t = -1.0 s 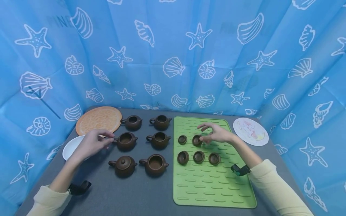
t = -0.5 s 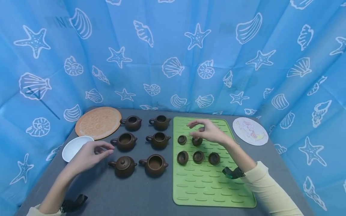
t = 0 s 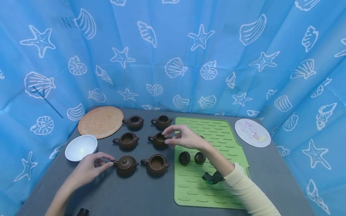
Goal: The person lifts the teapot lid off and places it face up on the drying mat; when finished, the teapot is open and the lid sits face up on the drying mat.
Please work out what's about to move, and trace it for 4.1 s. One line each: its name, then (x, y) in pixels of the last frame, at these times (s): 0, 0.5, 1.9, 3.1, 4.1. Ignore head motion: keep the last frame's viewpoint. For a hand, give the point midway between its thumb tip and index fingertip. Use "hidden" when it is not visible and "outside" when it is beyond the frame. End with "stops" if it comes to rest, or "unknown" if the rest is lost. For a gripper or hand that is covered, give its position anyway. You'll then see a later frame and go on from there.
round brown clay teapot lid: (125, 161) (125, 161) (142, 145) (209, 129) (213, 142)
right hand: (168, 139) (137, 154) (147, 144) (212, 129) (215, 143)

